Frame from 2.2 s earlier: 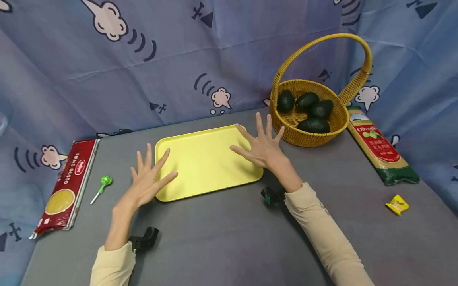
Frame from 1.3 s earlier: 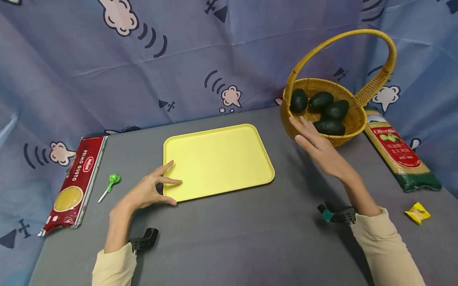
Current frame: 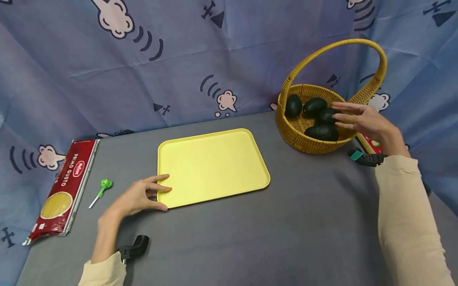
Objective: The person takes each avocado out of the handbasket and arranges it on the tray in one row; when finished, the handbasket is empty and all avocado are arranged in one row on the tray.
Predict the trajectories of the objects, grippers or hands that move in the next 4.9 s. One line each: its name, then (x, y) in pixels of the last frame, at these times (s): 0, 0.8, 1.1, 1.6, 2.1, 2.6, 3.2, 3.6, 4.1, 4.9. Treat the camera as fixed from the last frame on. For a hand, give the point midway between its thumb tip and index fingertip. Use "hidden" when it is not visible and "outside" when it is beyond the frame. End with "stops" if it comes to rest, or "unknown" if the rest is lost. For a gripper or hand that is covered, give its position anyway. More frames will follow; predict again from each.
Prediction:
right hand: (341, 113) (311, 100) (303, 100) (300, 104) (296, 106) (298, 108) (298, 108) (298, 108) (300, 108) (306, 106)

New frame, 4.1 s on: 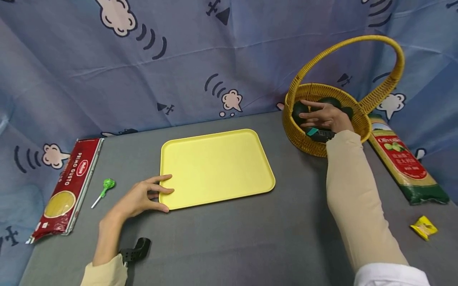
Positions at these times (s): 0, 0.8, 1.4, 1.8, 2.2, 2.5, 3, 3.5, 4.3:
dark green avocado: (301, 114) (303, 114) (308, 115) (309, 116) (311, 116) (302, 119) (274, 127) (246, 135) (220, 138)
right hand: (308, 108) (314, 107) (320, 109) (322, 112) (324, 112) (316, 116) (286, 125) (258, 133) (232, 137)

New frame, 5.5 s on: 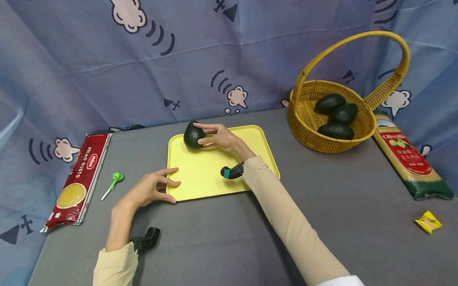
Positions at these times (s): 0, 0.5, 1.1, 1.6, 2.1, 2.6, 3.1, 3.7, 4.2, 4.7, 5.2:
dark green avocado: (194, 136) (179, 138) stops
right hand: (204, 133) (190, 135) (187, 134) (190, 133) (199, 131) (213, 128) (238, 123) (274, 122) (322, 111) (351, 112) (348, 122)

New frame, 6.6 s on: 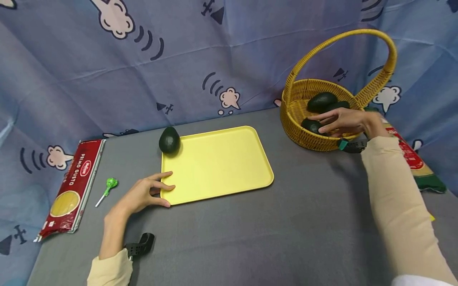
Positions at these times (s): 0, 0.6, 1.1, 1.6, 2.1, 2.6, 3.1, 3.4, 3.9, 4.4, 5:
dark green avocado: (315, 127) (315, 124) (321, 121) (323, 119) (321, 119) (324, 118) (323, 117) (313, 118) (290, 126) (263, 131) (232, 136)
right hand: (320, 125) (323, 121) (333, 114) (335, 112) (334, 113) (337, 113) (337, 112) (327, 115) (303, 124) (277, 129) (246, 134)

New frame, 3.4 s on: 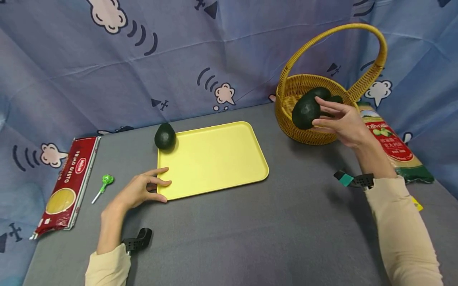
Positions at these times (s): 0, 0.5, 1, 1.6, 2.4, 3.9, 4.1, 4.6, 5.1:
dark green avocado: (306, 112) (284, 121) (258, 126) (227, 131) (201, 133) (186, 132) stops
right hand: (321, 110) (297, 118) (272, 124) (241, 129) (214, 129) (199, 128) (200, 128) (212, 126) (252, 119)

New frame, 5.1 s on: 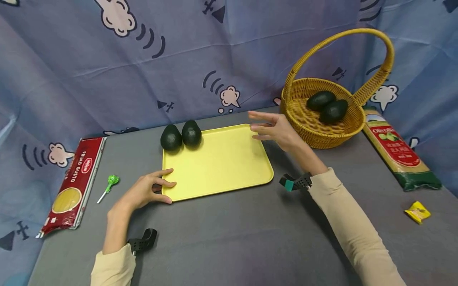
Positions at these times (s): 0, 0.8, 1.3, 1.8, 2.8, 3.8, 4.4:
dark green avocado: (333, 111) (333, 111) (333, 111) (330, 114) (331, 112) (323, 113) (300, 120)
right hand: (258, 121) (337, 103) (346, 102) (339, 105) (340, 106) (332, 106) (311, 117)

